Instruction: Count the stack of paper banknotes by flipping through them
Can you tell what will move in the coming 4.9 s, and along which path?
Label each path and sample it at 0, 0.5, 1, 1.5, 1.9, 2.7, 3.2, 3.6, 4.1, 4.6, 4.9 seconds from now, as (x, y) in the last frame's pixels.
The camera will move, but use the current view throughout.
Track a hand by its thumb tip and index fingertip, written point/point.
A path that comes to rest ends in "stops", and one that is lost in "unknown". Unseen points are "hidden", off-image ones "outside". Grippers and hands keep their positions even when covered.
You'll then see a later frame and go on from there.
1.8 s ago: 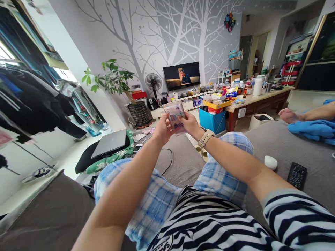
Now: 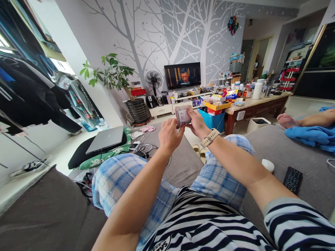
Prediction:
stack of purple banknotes: (183, 116) (183, 116) (181, 121) (176, 119) (176, 119) (173, 117) (172, 117) (173, 117) (170, 119) (173, 121) (173, 121)
left hand: (185, 126)/(181, 125) (183, 123)/(183, 119) (181, 122)/(185, 125) (174, 120)/(178, 121) (175, 120)/(178, 121) (167, 117)/(171, 118) (167, 117)/(171, 118) (169, 118)/(173, 119) (166, 118)/(171, 117) (170, 119)/(174, 118) (167, 119)/(171, 117)
right hand: (187, 107)/(183, 110) (188, 106)/(182, 111) (185, 110)/(181, 118) (182, 112)/(184, 114) (181, 114)/(187, 118) (180, 114)/(185, 117) (182, 114)/(182, 116) (182, 114)/(184, 116) (182, 112)/(182, 117) (180, 115)/(184, 119) (179, 116)/(183, 118)

